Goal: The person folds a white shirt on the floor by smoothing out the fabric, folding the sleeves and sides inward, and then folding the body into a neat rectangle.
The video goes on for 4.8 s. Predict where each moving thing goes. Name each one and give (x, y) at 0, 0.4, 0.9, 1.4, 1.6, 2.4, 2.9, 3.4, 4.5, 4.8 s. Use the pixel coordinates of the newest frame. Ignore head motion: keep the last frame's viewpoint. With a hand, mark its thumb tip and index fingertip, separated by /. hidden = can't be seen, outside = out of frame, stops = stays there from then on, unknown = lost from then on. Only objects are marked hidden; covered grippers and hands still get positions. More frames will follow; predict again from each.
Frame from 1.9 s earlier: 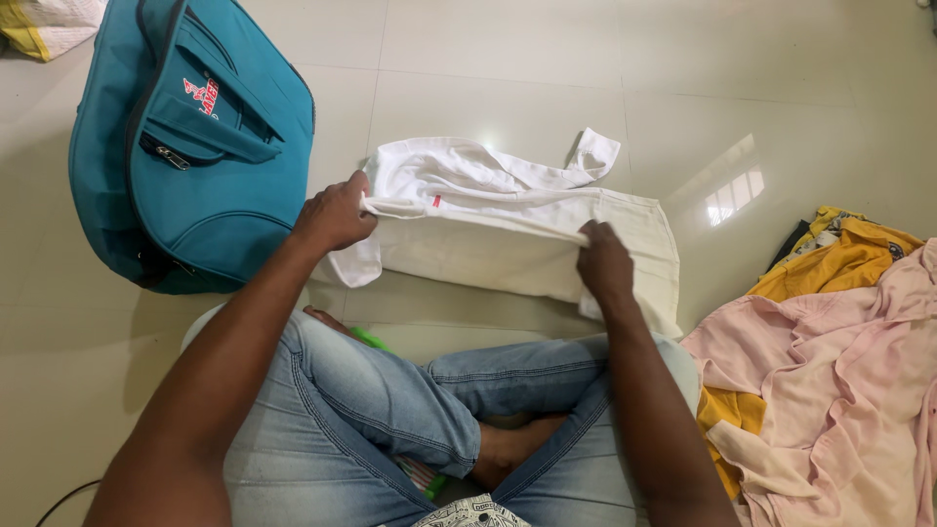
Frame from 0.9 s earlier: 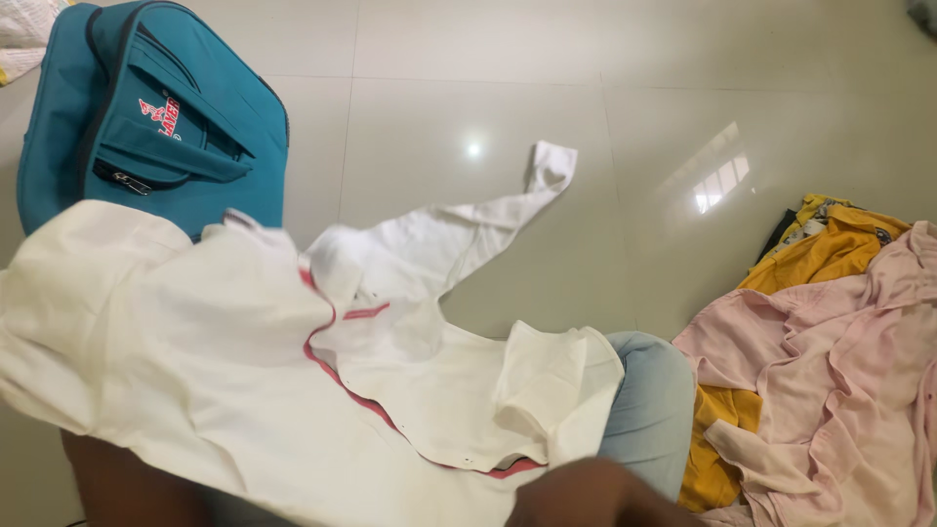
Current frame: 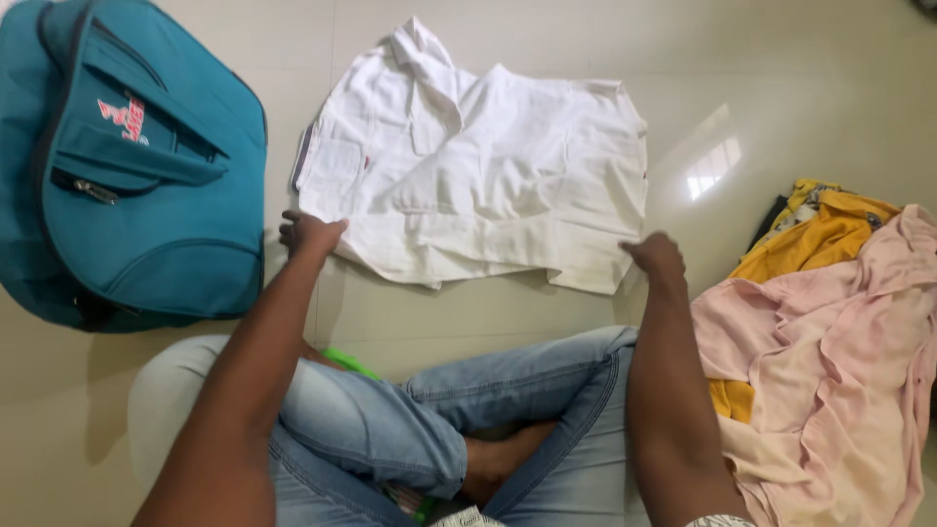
white shirt: (476, 179) (478, 173) (482, 173) (492, 157) (499, 163) (503, 158) (494, 206) (482, 221) (479, 221) (480, 205)
left hand: (347, 222)/(281, 216) (360, 227)/(336, 211) (354, 228)/(357, 223) (324, 151)/(320, 146) (341, 195)/(338, 193) (367, 194)/(373, 190) (353, 303)/(331, 308) (369, 295)/(333, 244) (397, 224)/(371, 187) (400, 205)/(375, 169)
right hand: (616, 247)/(642, 249) (600, 249)/(612, 254) (648, 208)/(642, 200) (679, 200)/(681, 195) (678, 211)/(680, 201) (673, 209)/(667, 203) (664, 267)/(683, 273) (566, 283)/(590, 216) (587, 207)/(599, 179) (634, 168)/(651, 155)

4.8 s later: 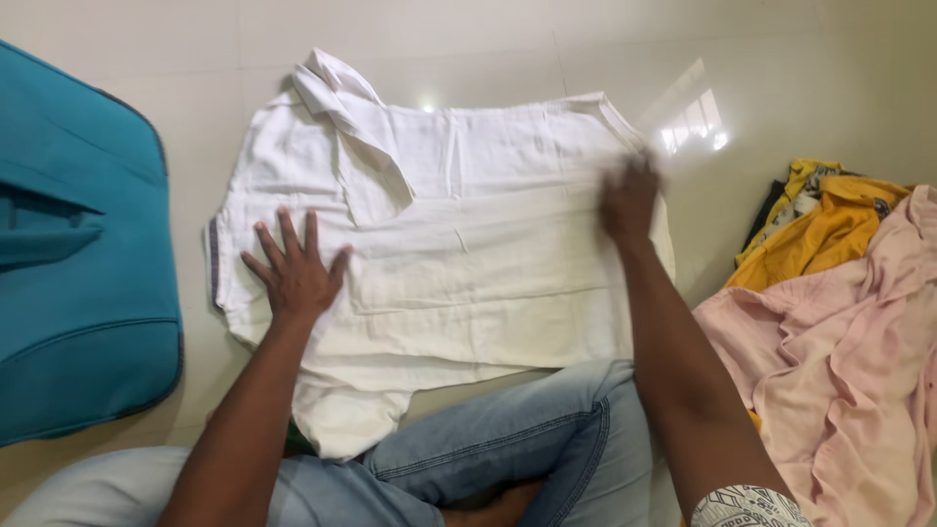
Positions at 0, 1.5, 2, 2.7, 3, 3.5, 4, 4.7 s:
left hand: (346, 251)/(311, 212) (320, 217)/(278, 182) (436, 294)/(416, 250) (367, 300)/(342, 264) (346, 303)/(315, 271) (337, 306)/(308, 276) (301, 307)/(261, 285) (347, 253)/(319, 216)
right hand: (605, 176)/(622, 158) (562, 250)/(568, 209) (555, 271)/(561, 228) (596, 266)/(603, 230) (522, 241)/(531, 216) (506, 262)/(510, 215) (506, 264)/(509, 215) (457, 224)/(463, 205)

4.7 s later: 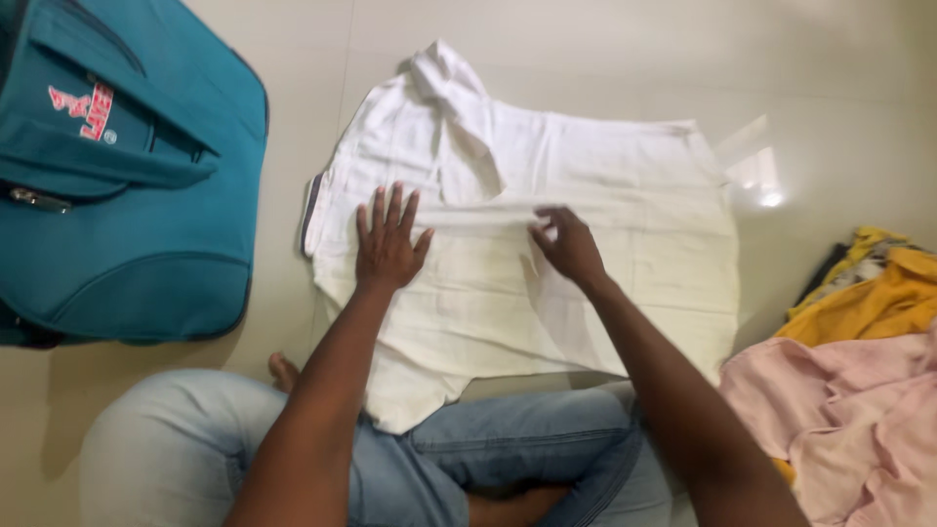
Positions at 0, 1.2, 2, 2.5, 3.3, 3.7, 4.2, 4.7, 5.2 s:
white shirt: (520, 246) (522, 245) (537, 250) (531, 239) (523, 265) (531, 247) (514, 238) (521, 236) (559, 276)
left hand: (430, 232)/(413, 192) (432, 233)/(418, 190) (438, 225)/(420, 183) (394, 126)/(368, 90) (415, 215)/(402, 167) (417, 215)/(404, 167) (416, 215)/(402, 166) (416, 217)/(401, 170) (370, 288)/(349, 260)
right hand: (536, 226)/(545, 209) (620, 166)/(634, 143) (626, 230)/(642, 199) (612, 236)/(621, 202) (489, 220)/(493, 185) (567, 136)/(577, 118) (690, 213)/(711, 189) (681, 296)/(695, 264) (641, 316)/(647, 297)

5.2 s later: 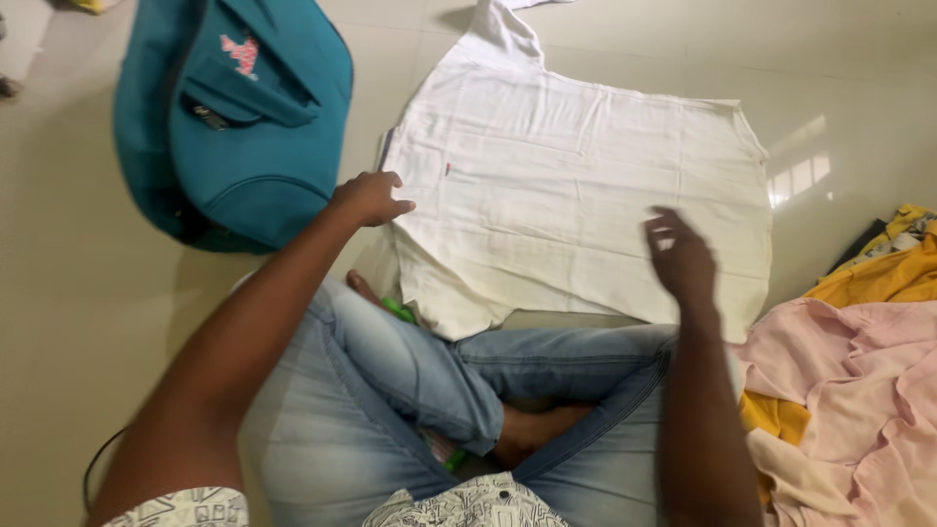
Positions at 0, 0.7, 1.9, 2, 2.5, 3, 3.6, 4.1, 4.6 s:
white shirt: (574, 202) (526, 192) (533, 181) (532, 192) (541, 190) (543, 188) (538, 189) (533, 177) (525, 149)
left hand: (408, 204)/(391, 183) (380, 240)/(356, 232) (380, 235)/(332, 200) (376, 233)/(337, 203) (371, 249)/(370, 238) (363, 249)/(365, 235) (348, 240)/(362, 225) (334, 230)/(346, 222) (366, 149)/(365, 149)
right hand: (645, 231)/(652, 218) (690, 244)/(685, 251) (703, 298)/(717, 306) (696, 305)/(708, 310) (705, 302)/(713, 293) (700, 315)/(706, 304) (712, 309)/(711, 293) (711, 326)/(701, 302) (713, 201)/(711, 203)

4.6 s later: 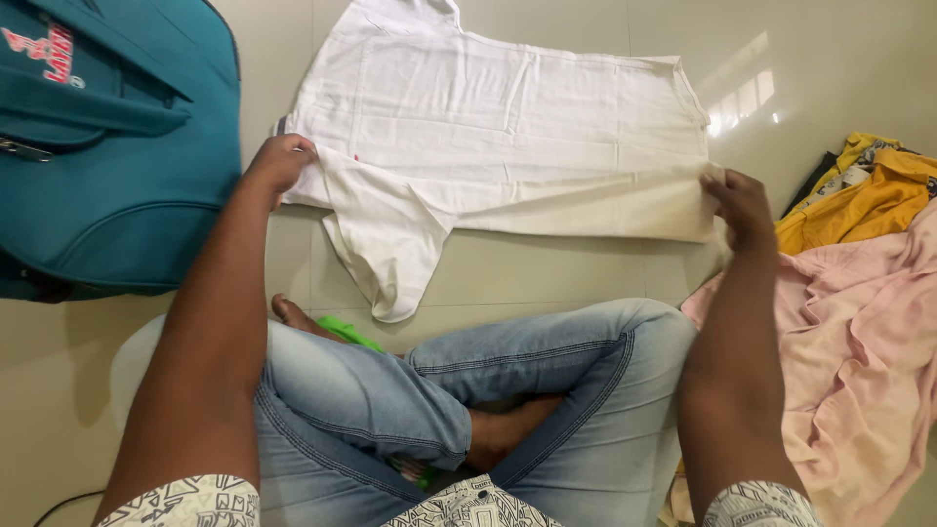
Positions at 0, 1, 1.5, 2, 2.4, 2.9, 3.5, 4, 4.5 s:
white shirt: (498, 143) (507, 160) (482, 153) (484, 155) (485, 159) (515, 160) (498, 153) (497, 156) (497, 161)
left hand: (319, 157)/(318, 156) (323, 179)/(320, 157) (318, 162)/(326, 160) (330, 171)/(320, 163) (318, 181)/(302, 179) (299, 191)/(293, 195) (302, 210)/(283, 212) (308, 218)/(280, 212) (326, 204)/(299, 206)
right hand: (701, 185)/(698, 186) (459, 289)/(466, 271) (472, 161)/(474, 138) (673, 135)/(670, 133) (679, 228)/(689, 224) (684, 241)/(697, 236) (679, 241)/(700, 225) (688, 218)/(708, 211) (564, 243)/(572, 221)

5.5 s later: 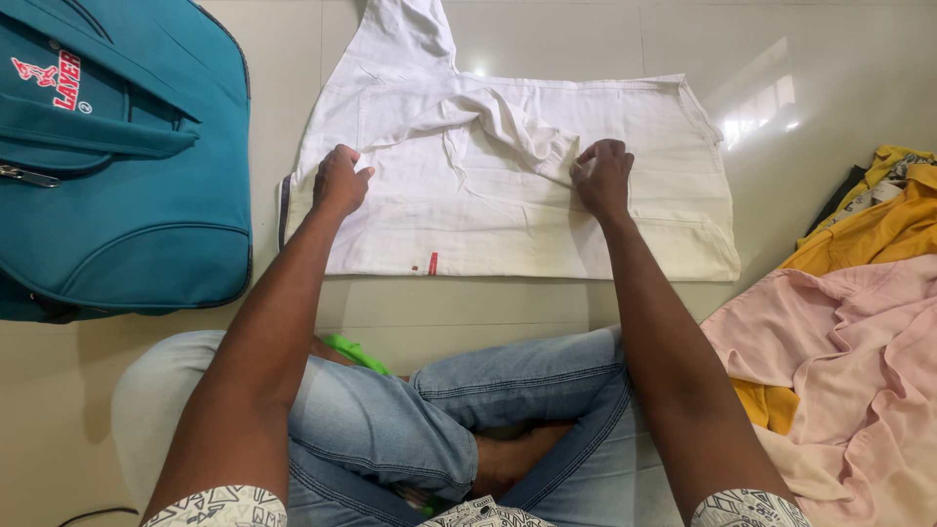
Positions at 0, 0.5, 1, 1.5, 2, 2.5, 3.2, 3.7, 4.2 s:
left hand: (371, 172)/(353, 160) (365, 168)/(354, 160) (369, 169)/(364, 159) (362, 159)/(365, 149) (366, 180)/(361, 174) (401, 266)/(401, 253) (457, 192)/(452, 173) (461, 191)/(447, 181) (397, 160)/(394, 160)
right hand: (574, 171)/(585, 156) (588, 133)/(615, 91) (635, 86)/(656, 18) (682, 42)/(687, 42) (741, 141)/(725, 129) (688, 256)/(679, 259) (704, 256)/(697, 247) (686, 254)/(685, 234) (692, 258)/(695, 228)

